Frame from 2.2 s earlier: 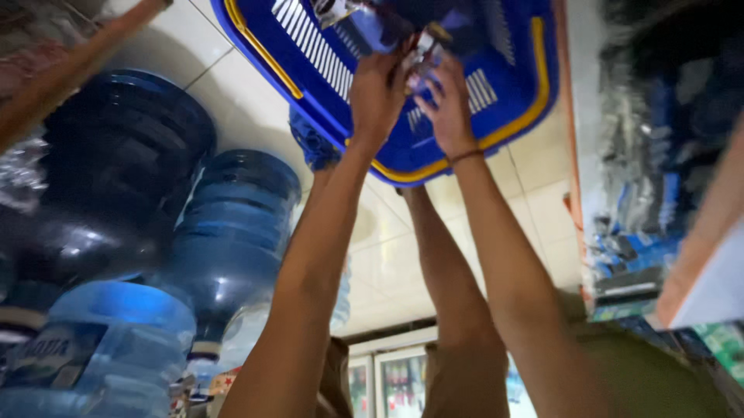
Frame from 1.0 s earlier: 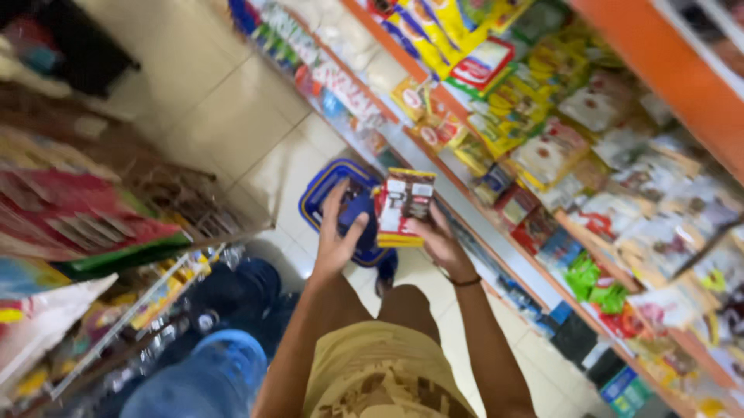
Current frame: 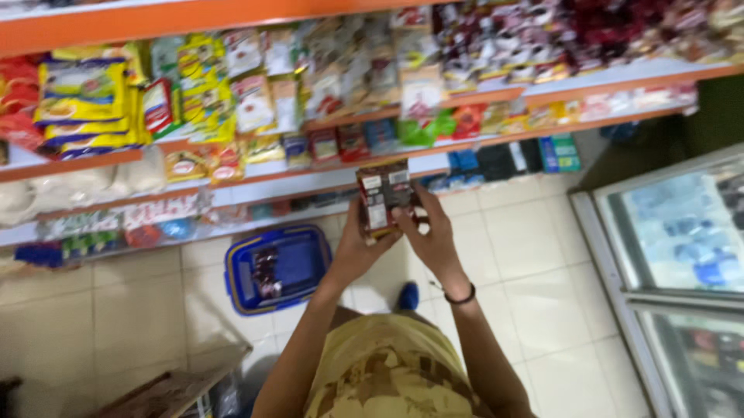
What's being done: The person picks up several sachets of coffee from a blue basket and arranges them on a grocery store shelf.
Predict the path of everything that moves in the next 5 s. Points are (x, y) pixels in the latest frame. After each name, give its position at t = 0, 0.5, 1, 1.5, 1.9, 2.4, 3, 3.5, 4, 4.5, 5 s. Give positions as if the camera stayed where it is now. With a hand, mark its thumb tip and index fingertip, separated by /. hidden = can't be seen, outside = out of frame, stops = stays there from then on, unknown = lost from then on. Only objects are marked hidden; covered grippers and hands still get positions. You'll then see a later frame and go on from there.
strip of maroon ABC Plus coffee sachets: (386, 197) (504, 174) (568, 176) (601, 183) (603, 186) (609, 194) (617, 179) (640, 189) (645, 194) (658, 212) (689, 202)
left hand: (403, 236)/(377, 193) (511, 204)/(472, 142) (557, 210)/(543, 143) (589, 214)/(577, 138) (580, 217)/(584, 161) (580, 203)/(605, 152) (617, 143)/(608, 105) (631, 162)/(636, 129) (637, 208)/(651, 171) (617, 233)/(625, 172) (611, 240)/(620, 208)
right hand: (397, 213)/(415, 181) (514, 193)/(536, 153) (577, 201)/(597, 177) (626, 213)/(626, 191) (613, 212)/(638, 184) (614, 219)/(627, 195) (620, 232)/(619, 214) (657, 224)/(655, 192) (671, 203)/(671, 183) (743, 204)/outside outside

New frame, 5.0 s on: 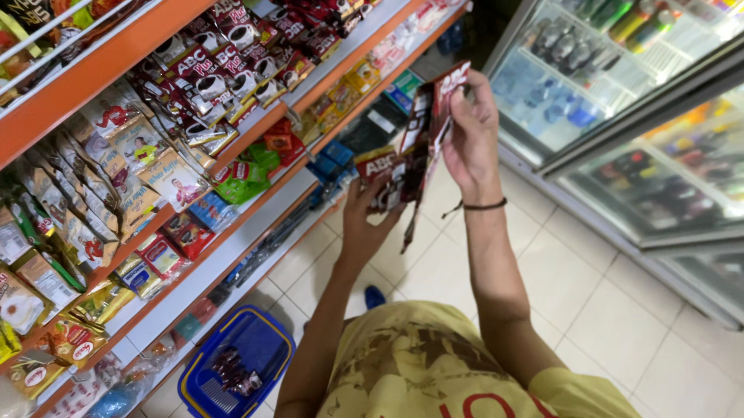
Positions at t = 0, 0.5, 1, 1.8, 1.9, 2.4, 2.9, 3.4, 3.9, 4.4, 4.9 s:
strip of maroon ABC Plus coffee sachets: (418, 145) (444, 143) (467, 145) (479, 137) (480, 134) (494, 136) (492, 109) (471, 102) (487, 137) (486, 131) (482, 127)
left hand: (403, 205)/(387, 176) (445, 233)/(421, 190) (394, 209)/(388, 182) (419, 238)/(409, 203) (429, 218)/(411, 188) (436, 139)/(430, 116) (435, 85)/(441, 98) (454, 61)/(460, 62) (446, 222)/(453, 199) (439, 222)/(441, 208) (431, 228)/(426, 199)
right hand: (453, 98)/(458, 78) (482, 84)/(483, 71) (514, 84)/(507, 83) (537, 58)/(531, 54) (536, 55)/(529, 44) (547, 72)/(532, 56) (536, 93)/(529, 73) (469, 131)/(465, 104) (526, 86)/(514, 90) (529, 73)/(532, 57) (524, 83)/(539, 63)

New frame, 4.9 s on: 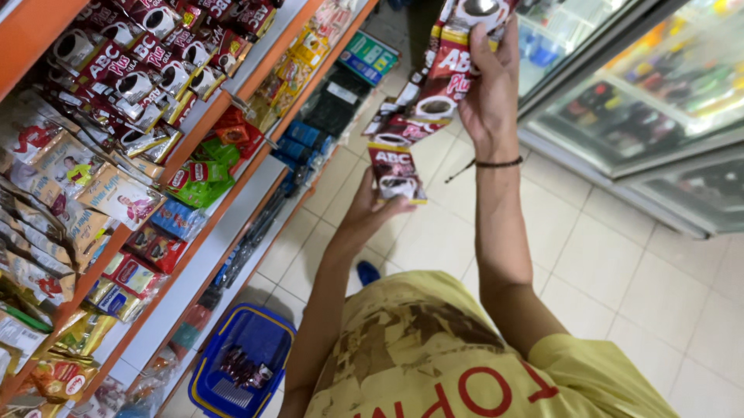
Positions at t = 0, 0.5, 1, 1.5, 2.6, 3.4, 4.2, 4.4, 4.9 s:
strip of maroon ABC Plus coffee sachets: (439, 84) (449, 78) (423, 89) (416, 71) (350, 124) (351, 106) (306, 125) (288, 128) (230, 75)
left hand: (405, 199)/(395, 170) (392, 191)/(391, 175) (389, 201)/(374, 168) (381, 167)/(376, 160) (322, 148)/(296, 141) (361, 191)/(337, 157) (326, 187)/(300, 164) (311, 183)/(287, 164) (269, 133)/(251, 121)
right hand: (476, 28)/(488, 3) (499, 4)/outside (452, 29)/(472, 2) (431, 44)/(440, 35) (371, 114)/(359, 114) (352, 24)/(346, 28) (295, 77)/(292, 53) (275, 83)/(269, 61) (211, 43)/(205, 22)

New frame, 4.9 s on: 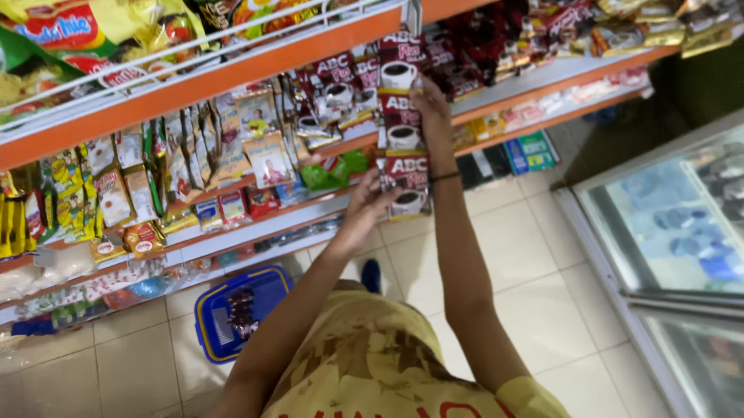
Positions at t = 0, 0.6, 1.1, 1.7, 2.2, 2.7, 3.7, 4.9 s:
strip of maroon ABC Plus coffee sachets: (403, 125) (406, 115) (399, 123) (386, 137) (383, 113) (381, 89) (361, 95) (362, 91)
left hand: (398, 190)/(391, 168) (402, 168)/(395, 148) (384, 170)/(382, 153) (370, 176)/(371, 159) (378, 156)/(352, 117) (375, 133)/(360, 102) (369, 134)/(368, 98) (366, 148)/(364, 105)
right hand: (407, 93)/(416, 74) (418, 61)/(412, 55) (408, 109)/(410, 98) (392, 155)/(398, 132) (386, 127)/(397, 109) (392, 98)/(406, 71) (366, 64)/(362, 44) (379, 97)/(385, 74)

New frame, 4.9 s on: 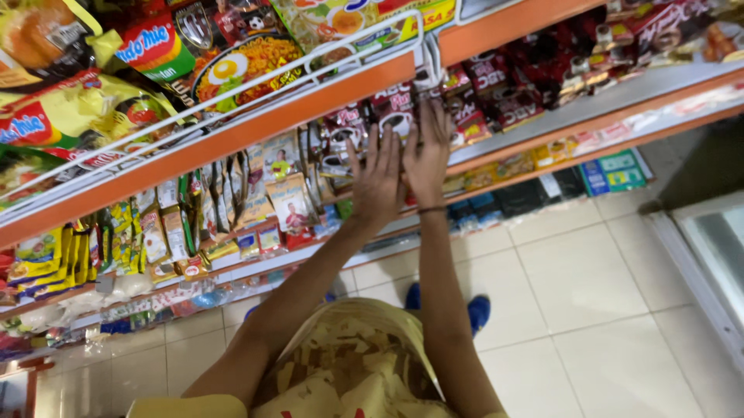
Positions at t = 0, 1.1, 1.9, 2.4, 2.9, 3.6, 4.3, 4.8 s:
left hand: (400, 183)/(396, 135) (394, 191)/(395, 144) (389, 253)/(396, 226) outside (359, 412)/outside (322, 416)/(328, 411) (316, 348)/(317, 345) unknown
right hand: (414, 125)/(421, 98) (411, 142)/(423, 112) (421, 215)/(427, 199) (480, 329)/(476, 318) (467, 282)/(464, 281) (349, 351)/(350, 348) (324, 315)/(321, 314) unknown

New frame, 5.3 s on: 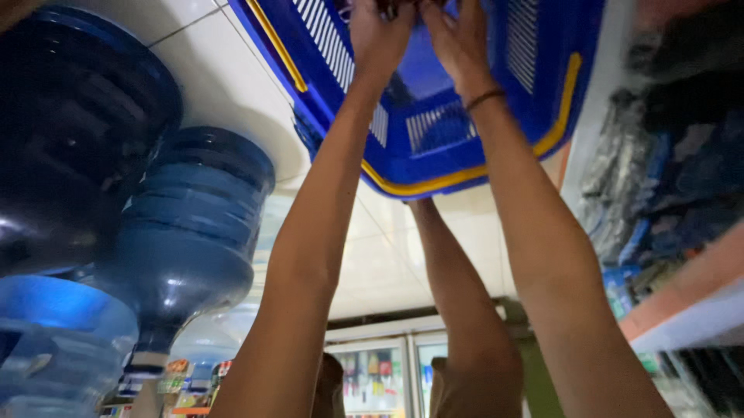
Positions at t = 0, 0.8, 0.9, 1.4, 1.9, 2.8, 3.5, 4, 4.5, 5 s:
thick bundle of maroon coffee sachets: (389, 6) (443, 299) (446, 376) hidden outside outside outside outside outside outside
left hand: (403, 1)/(392, 1) (418, 293)/(385, 235) (424, 362)/(390, 303) outside outside outside outside outside outside outside
right hand: (428, 4)/outside (448, 290)/(503, 226) (474, 352)/(514, 293) unknown

